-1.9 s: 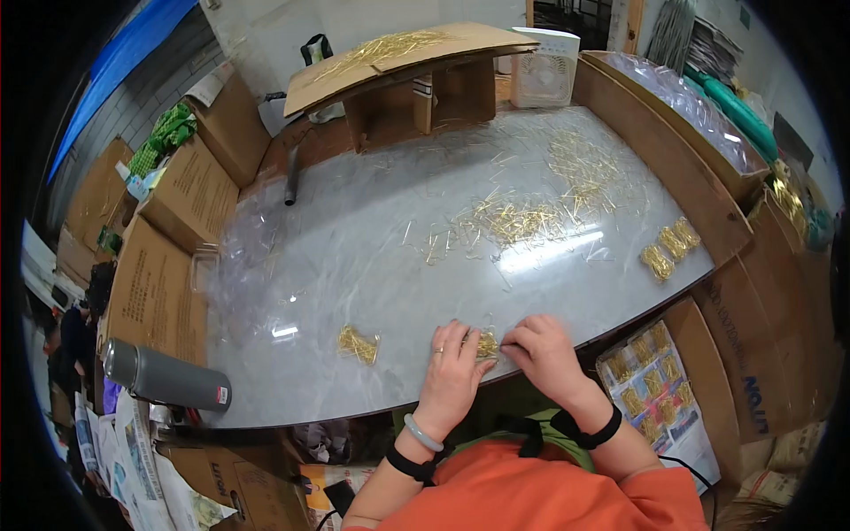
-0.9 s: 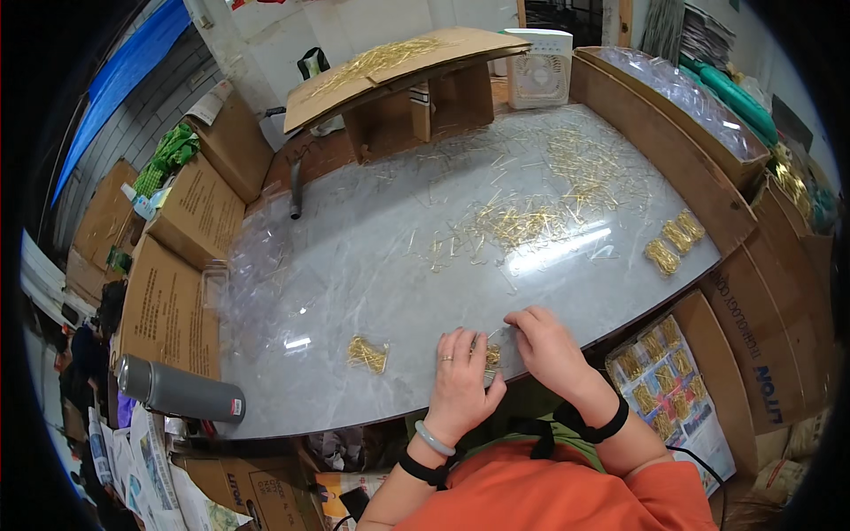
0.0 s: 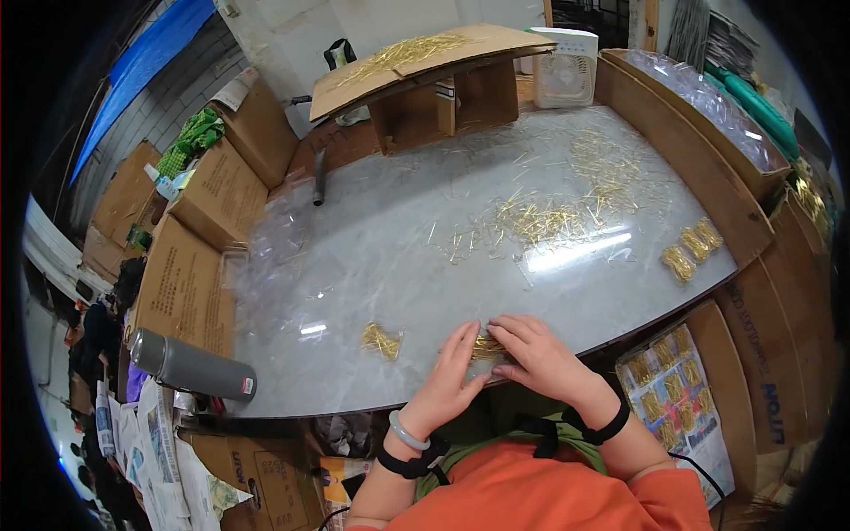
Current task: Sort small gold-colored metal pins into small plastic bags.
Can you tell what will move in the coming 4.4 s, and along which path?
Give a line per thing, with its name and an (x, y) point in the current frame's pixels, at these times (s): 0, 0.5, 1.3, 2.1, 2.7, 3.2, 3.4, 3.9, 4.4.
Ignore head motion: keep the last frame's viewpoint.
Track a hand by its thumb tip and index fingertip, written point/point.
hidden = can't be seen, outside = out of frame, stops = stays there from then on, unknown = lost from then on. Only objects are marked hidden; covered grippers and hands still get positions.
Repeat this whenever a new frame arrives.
bundle of gold pins: (486, 348) (474, 343) (487, 344) (517, 337) (508, 333) (504, 335) (500, 335) (497, 336) (489, 345)
left hand: (486, 370)/(476, 321) (472, 357)/(460, 321) (467, 356)/(465, 339) (510, 357)/(506, 321) (498, 351)/(491, 313) (499, 352)/(489, 313) (499, 351)/(488, 316) (498, 352)/(487, 315) (494, 356)/(481, 309)
right hand: (500, 368)/(492, 329) (497, 362)/(481, 329) (498, 360)/(494, 330) (535, 348)/(536, 333) (512, 340)/(508, 299) (512, 351)/(510, 303) (535, 350)/(537, 316) (527, 332)/(519, 321) (498, 352)/(489, 323)

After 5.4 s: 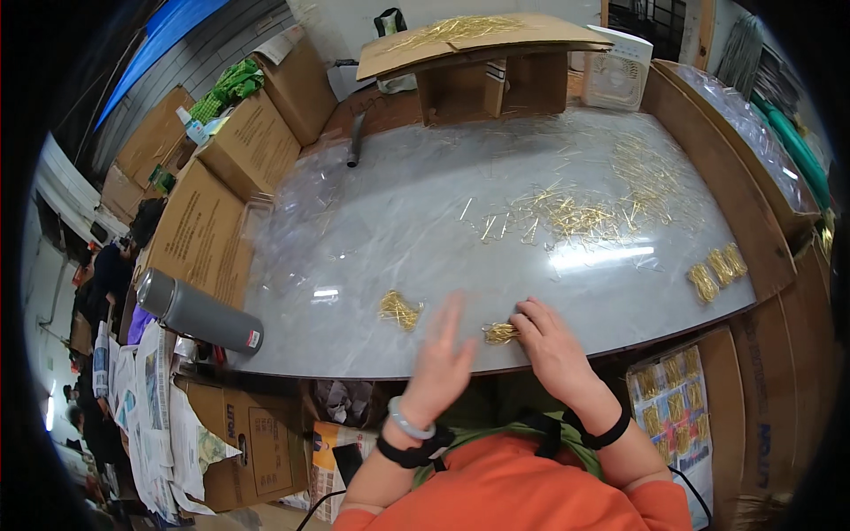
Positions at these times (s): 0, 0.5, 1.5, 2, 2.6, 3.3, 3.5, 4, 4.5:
bundle of gold pins: (501, 333) (504, 329) (487, 338) (471, 408) hidden hidden hidden hidden hidden
clear plastic pack of gold pins: (400, 311) (406, 312) (484, 400) (466, 411) (484, 324) (505, 324) (509, 329) (503, 329) (498, 333)
left hand: (463, 339)/(453, 294) (379, 306)/(373, 310) (460, 407)/(462, 411) (455, 412)/(458, 416) (487, 350)/(457, 308) (507, 348)/(498, 308) (504, 349)/(499, 314) (501, 351)/(496, 316) (480, 344)/(491, 321)
right hand: (524, 340)/(516, 316) (524, 343)/(516, 311) (505, 349)/(498, 326) (488, 418)/(476, 399) (499, 331)/(494, 315) (527, 356)/(523, 324) (524, 347)/(526, 318) (512, 362)/(517, 317) (514, 336)/(509, 307)

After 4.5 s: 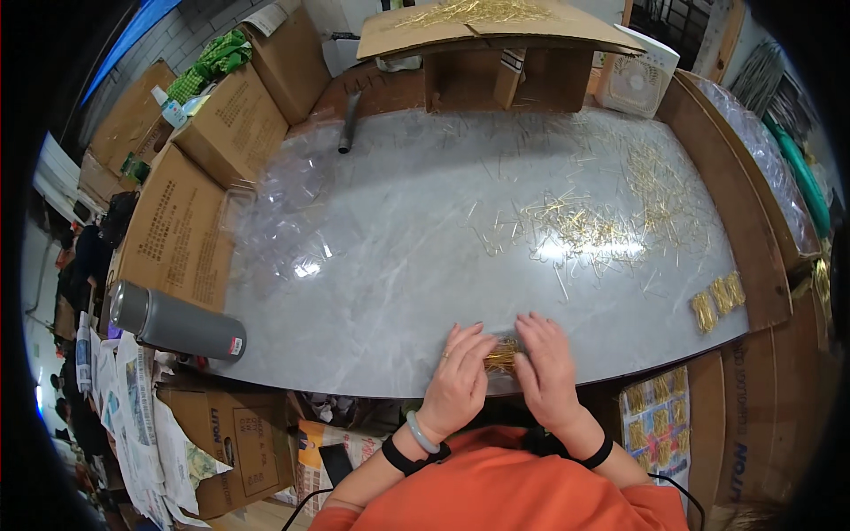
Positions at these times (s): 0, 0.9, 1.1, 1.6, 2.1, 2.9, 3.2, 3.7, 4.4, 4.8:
clear plastic pack of gold pins: (501, 356) (480, 370) (473, 375) (484, 363) (481, 364) (451, 368) (467, 372) (454, 351) (468, 323) (468, 323)
left hand: (480, 363)/(493, 341) (457, 375)/(473, 323) (432, 378)/(462, 316) (496, 399)/(465, 343) (513, 383)/(516, 345) (484, 381)/(487, 339) (470, 374)/(452, 323) (453, 355)/(420, 307) (512, 370)/(504, 328) (525, 366)/(517, 321)
right hand: (516, 356)/(514, 328) (490, 389)/(494, 344) (496, 381)/(488, 346) (499, 389)/(511, 337) (524, 303)/(525, 258) (525, 359)/(532, 313) (526, 329)/(534, 295) (539, 334)/(541, 305) (527, 356)/(521, 337) (554, 360)/(550, 342)

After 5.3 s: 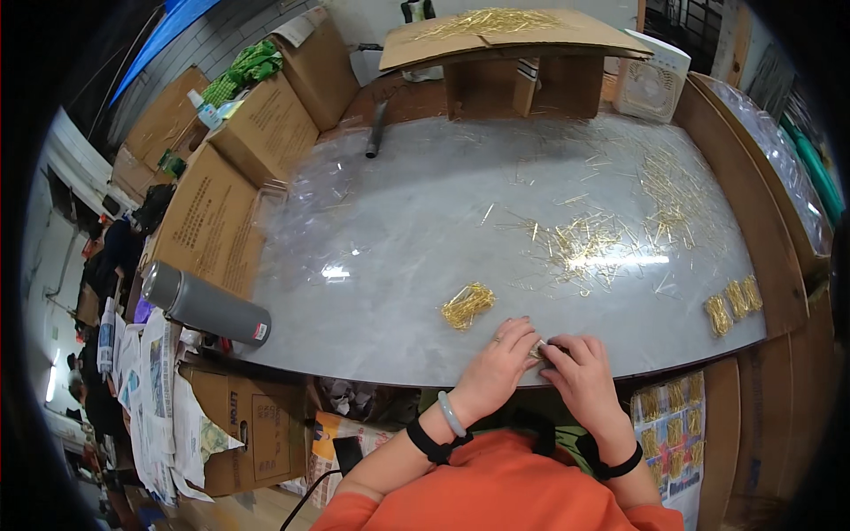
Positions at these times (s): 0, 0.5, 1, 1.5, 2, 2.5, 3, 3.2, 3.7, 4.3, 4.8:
clear plastic pack of gold pins: (467, 305) (467, 305) (467, 305) (467, 305) (467, 305) (467, 305) (467, 305) (467, 305) (461, 294) (483, 369) (472, 364)
small pinch of gold pins: (538, 350) (508, 349) (529, 354) (521, 359) (528, 369) (511, 378) (510, 379) (506, 382) (520, 358) (533, 341) (512, 338)
left hand: (533, 363)/(536, 334) (494, 375)/(484, 341) (511, 364)/(518, 334) (510, 364)/(518, 352) (513, 377)/(513, 360) (506, 377)/(509, 368) (487, 389)/(501, 379) (488, 387)/(499, 380) (473, 322)/(452, 288) (488, 389)/(492, 336) (489, 385)/(472, 327)
right hand: (550, 372)/(547, 344) (519, 375)/(522, 337) (560, 362)/(549, 327) (531, 374)/(527, 346) (547, 388)/(557, 369) (512, 388)/(517, 371) (513, 391)/(515, 376) (517, 391)/(510, 379) (537, 368)/(544, 364) (550, 352)/(556, 349) (523, 344)/(527, 336)

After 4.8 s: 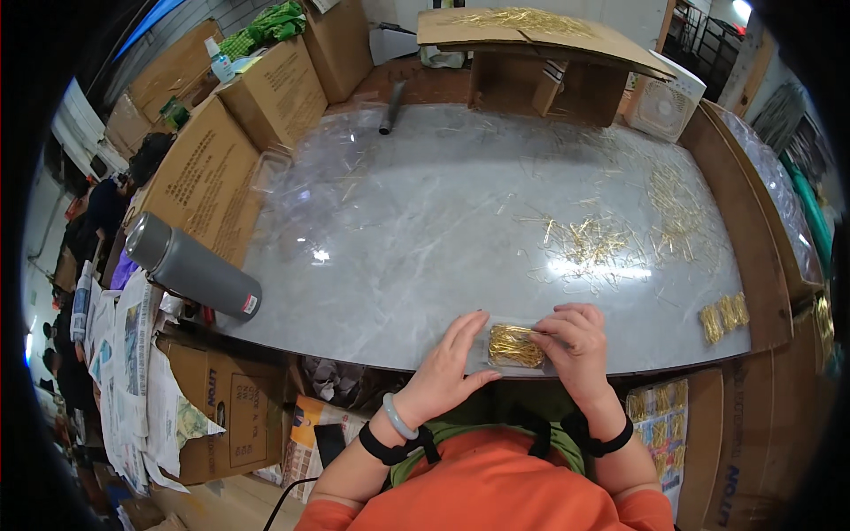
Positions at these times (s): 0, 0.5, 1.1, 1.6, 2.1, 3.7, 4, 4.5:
clear plastic pack of gold pins: (515, 346) (515, 348) (520, 348) (516, 349) (518, 345) (684, 334) (688, 348) (670, 486)
clear plastic pack of gold pins: (712, 324) (712, 324) (712, 324) (712, 324) (712, 324) (712, 324) (715, 337) (698, 474)
left hand: (497, 376)/(484, 315) (506, 376)/(497, 316) (508, 377)/(514, 326) (503, 374)/(513, 324) (513, 382)/(507, 312) (491, 370)/(487, 317) (488, 366)/(485, 317) (468, 348)/(469, 306)
right hand: (534, 336)/(539, 328) (535, 355)/(547, 318) (516, 371)/(533, 324) (510, 372)/(525, 324) (559, 347)/(571, 312) (700, 343)/(694, 348) (703, 358)/(701, 360) (680, 494)/(676, 494)

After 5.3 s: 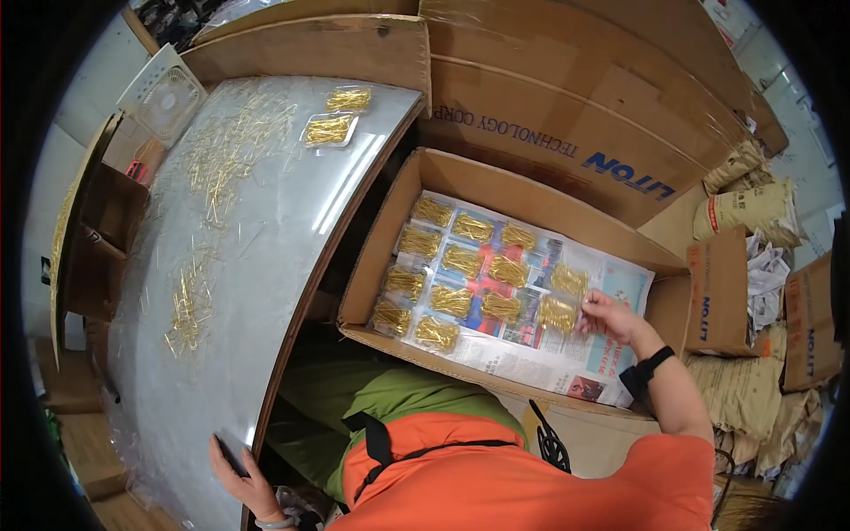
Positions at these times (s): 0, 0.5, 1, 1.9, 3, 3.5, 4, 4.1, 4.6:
clear plastic pack of gold pins: (558, 315) (551, 280) (544, 282) (544, 282) (544, 282) hidden hidden hidden hidden
clear plastic pack of gold pins: (568, 280) (559, 249) (552, 248) (552, 248) (552, 248) hidden hidden hidden hidden
clear plastic pack of gold pins: (328, 130) (328, 130) (328, 130) (426, 205) (496, 344) hidden hidden hidden hidden
loose pile of gold pins: (189, 308) (189, 308) (189, 308) (189, 308) (189, 308) (187, 312) (202, 349) (206, 350) (209, 362)
left hand: (240, 453)/(211, 438) (242, 453)/(214, 439) (257, 450)/(222, 438) (258, 449)/(226, 438) (255, 454)/(228, 440) (266, 438)/(236, 430) (269, 424)/(227, 414) (267, 425)/(225, 416) (259, 437)/(218, 432)
right hand: (582, 304)/(581, 306) (573, 269)/(575, 275) (494, 198)/(494, 207) (471, 199)/(468, 207) (524, 343)/(525, 349) (244, 321)/(214, 318) (247, 406)/(218, 377) (247, 411)/(217, 375) (249, 418)/(217, 392)

